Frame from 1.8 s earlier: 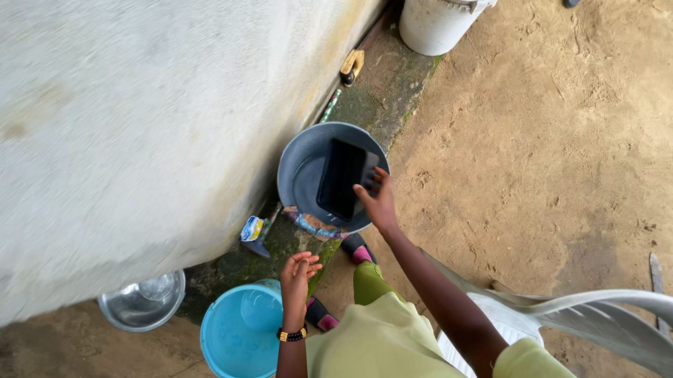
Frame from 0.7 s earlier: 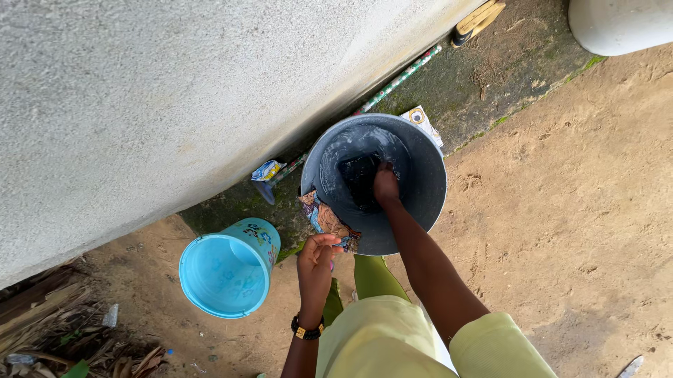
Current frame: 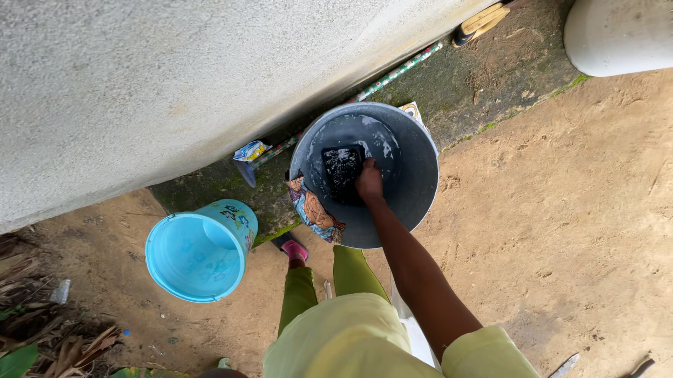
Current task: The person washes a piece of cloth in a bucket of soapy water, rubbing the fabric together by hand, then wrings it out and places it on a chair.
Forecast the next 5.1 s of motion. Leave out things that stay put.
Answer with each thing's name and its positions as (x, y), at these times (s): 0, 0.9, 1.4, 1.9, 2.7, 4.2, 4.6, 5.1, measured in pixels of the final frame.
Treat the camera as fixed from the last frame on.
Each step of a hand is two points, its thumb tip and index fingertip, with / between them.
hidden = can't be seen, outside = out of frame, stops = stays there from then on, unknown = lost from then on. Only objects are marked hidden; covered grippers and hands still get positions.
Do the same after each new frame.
black rectangular plastic container: (343, 173) (347, 174) (346, 172) (343, 184) (365, 210) (213, 278) (212, 276) (205, 286)
left hand: (342, 247)/(307, 236) (363, 216)/(343, 202) (336, 255)/(352, 232) (315, 222)/(314, 214) (315, 228)/(322, 213) (194, 291)/(203, 291) (192, 289)/(200, 289) (163, 296)/(196, 294)
right hand: (363, 174)/(368, 159) (364, 172)/(369, 164) (362, 172)/(370, 165) (364, 172)/(370, 167) (399, 207)/(405, 205) (227, 267)/(233, 259) (225, 262)/(233, 253) (218, 257)/(232, 264)

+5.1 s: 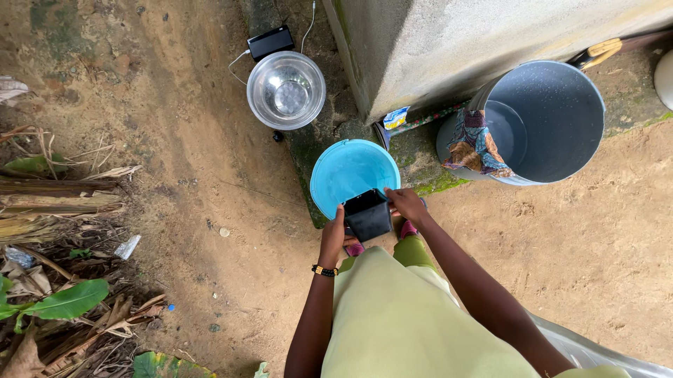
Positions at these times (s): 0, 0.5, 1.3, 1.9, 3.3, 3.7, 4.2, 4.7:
black rectangular plastic container: (367, 215) (363, 197) (465, 156) (616, 127) (507, 132) (511, 142) (553, 134) (589, 126)
left hand: (340, 206)/(355, 222) (333, 200)/(348, 208) (440, 177)/(432, 157) (562, 153)/(555, 151) (559, 157)/(555, 157) (547, 170)/(543, 167) (539, 168)/(535, 168) (537, 172)/(534, 171)
right hand: (386, 189)/(387, 204) (396, 178)/(387, 192) (490, 183)/(492, 165) (627, 158)/(633, 142) (533, 138)/(526, 130) (538, 151)/(534, 138) (582, 147)/(577, 138) (628, 148)/(621, 142)

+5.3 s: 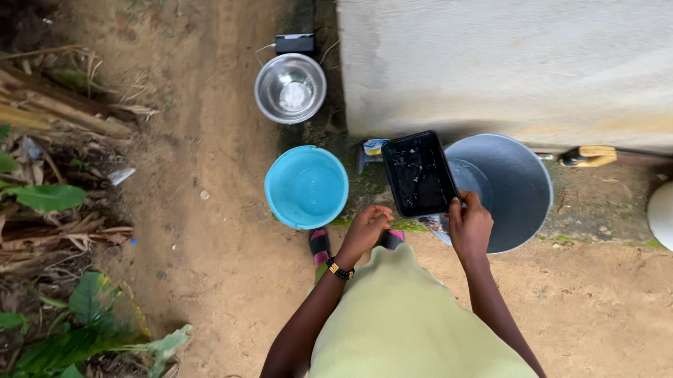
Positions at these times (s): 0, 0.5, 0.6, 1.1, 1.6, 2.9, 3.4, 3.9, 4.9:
black rectangular plastic container: (420, 174) (349, 173) (348, 173) (360, 156) (358, 168) (479, 186) (502, 182) (457, 187) (469, 183)
left hand: (385, 214)/(391, 211) (336, 213)/(343, 214) (334, 213)/(341, 214) (330, 211)/(338, 212) (334, 212)/(342, 213) (472, 206)/(473, 210) (478, 191)/(477, 210) (474, 200)/(473, 212) (382, 168)/(389, 170)
right hand: (457, 198)/(456, 198) (361, 170)/(372, 171) (356, 168)/(367, 170) (358, 167)/(364, 166) (380, 174)/(386, 181) (505, 202)/(506, 209) (508, 210)/(512, 211) (487, 206)/(486, 216) (395, 146)/(390, 145)

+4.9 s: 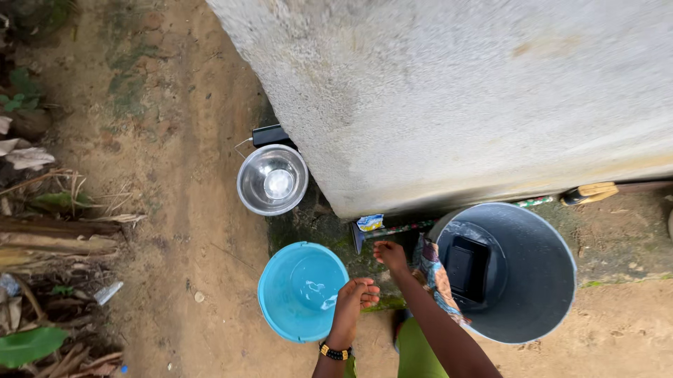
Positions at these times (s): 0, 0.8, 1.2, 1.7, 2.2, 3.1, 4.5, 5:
blue, white and yellow detergent sachet: (369, 223) (360, 229) (348, 292) (334, 339) (332, 356) (345, 376) (363, 367) (360, 371)
left hand: (364, 283)/(372, 284) (341, 267)/(343, 265) (342, 295)/(343, 285) (329, 338)/(333, 331) (327, 340)/(328, 337) (339, 352)/(337, 349) (353, 341)/(359, 341) (364, 352)/(362, 346)
right hand: (378, 243)/(373, 241) (370, 232)/(373, 227) (364, 299)/(367, 291) (339, 338)/(340, 327) (334, 353)/(342, 343) (345, 360)/(348, 349) (369, 348)/(365, 333) (370, 374)/(364, 361)

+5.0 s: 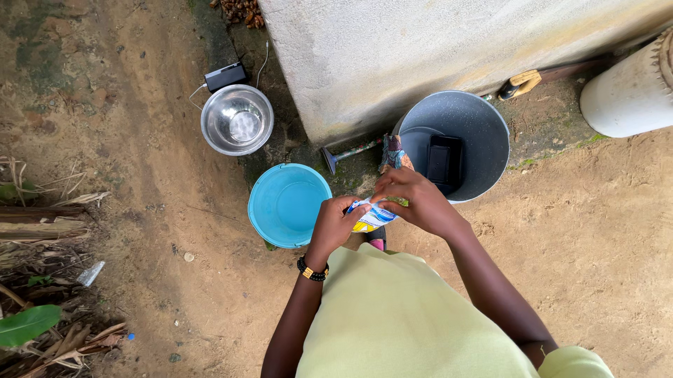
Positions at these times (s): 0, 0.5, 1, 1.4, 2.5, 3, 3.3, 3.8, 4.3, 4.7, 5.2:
blue, white and yellow detergent sachet: (371, 216) (380, 221) (383, 220) (380, 220) (385, 220) (386, 214) (381, 203) (391, 187) (393, 185) (396, 196) (399, 195)
left hand: (370, 207)/(367, 207) (381, 211)/(376, 210) (386, 212)/(384, 212) (384, 212)/(384, 213) (390, 210)/(390, 208) (391, 206)/(389, 204) (384, 194)/(380, 197) (392, 190)/(393, 179) (386, 188)/(380, 181) (388, 194)/(375, 191) (387, 194)/(391, 183)
right hand: (381, 209)/(374, 198) (391, 210)/(386, 199) (394, 208)/(392, 201) (394, 210)/(400, 205) (399, 203)/(404, 198) (406, 203)/(409, 195) (417, 175)/(429, 167) (389, 205)/(391, 192) (395, 204)/(391, 191) (401, 208)/(394, 198) (406, 212)/(401, 201)

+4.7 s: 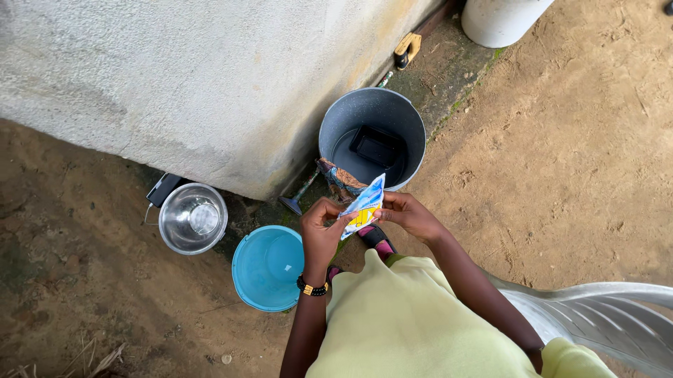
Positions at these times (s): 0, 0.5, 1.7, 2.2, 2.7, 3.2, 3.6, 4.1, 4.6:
blue, white and yellow detergent sachet: (364, 207) (365, 206) (372, 197) (374, 197) (354, 231) (310, 268) (282, 261) (261, 286) (283, 253)
left hand: (355, 212)/(342, 216) (351, 217)/(348, 206) (356, 216)/(350, 212) (349, 216)/(346, 213) (362, 246)/(331, 222) (319, 280)/(301, 279) (236, 323)/(252, 309) (223, 316)/(241, 309) (215, 316)/(227, 300)
right hand: (375, 213)/(366, 207) (382, 214)/(373, 206) (383, 211)/(376, 202) (382, 210)/(375, 197) (367, 229)/(357, 217) (329, 262)/(323, 264) (293, 266)/(286, 259) (267, 292)/(265, 279) (290, 258)/(288, 253)

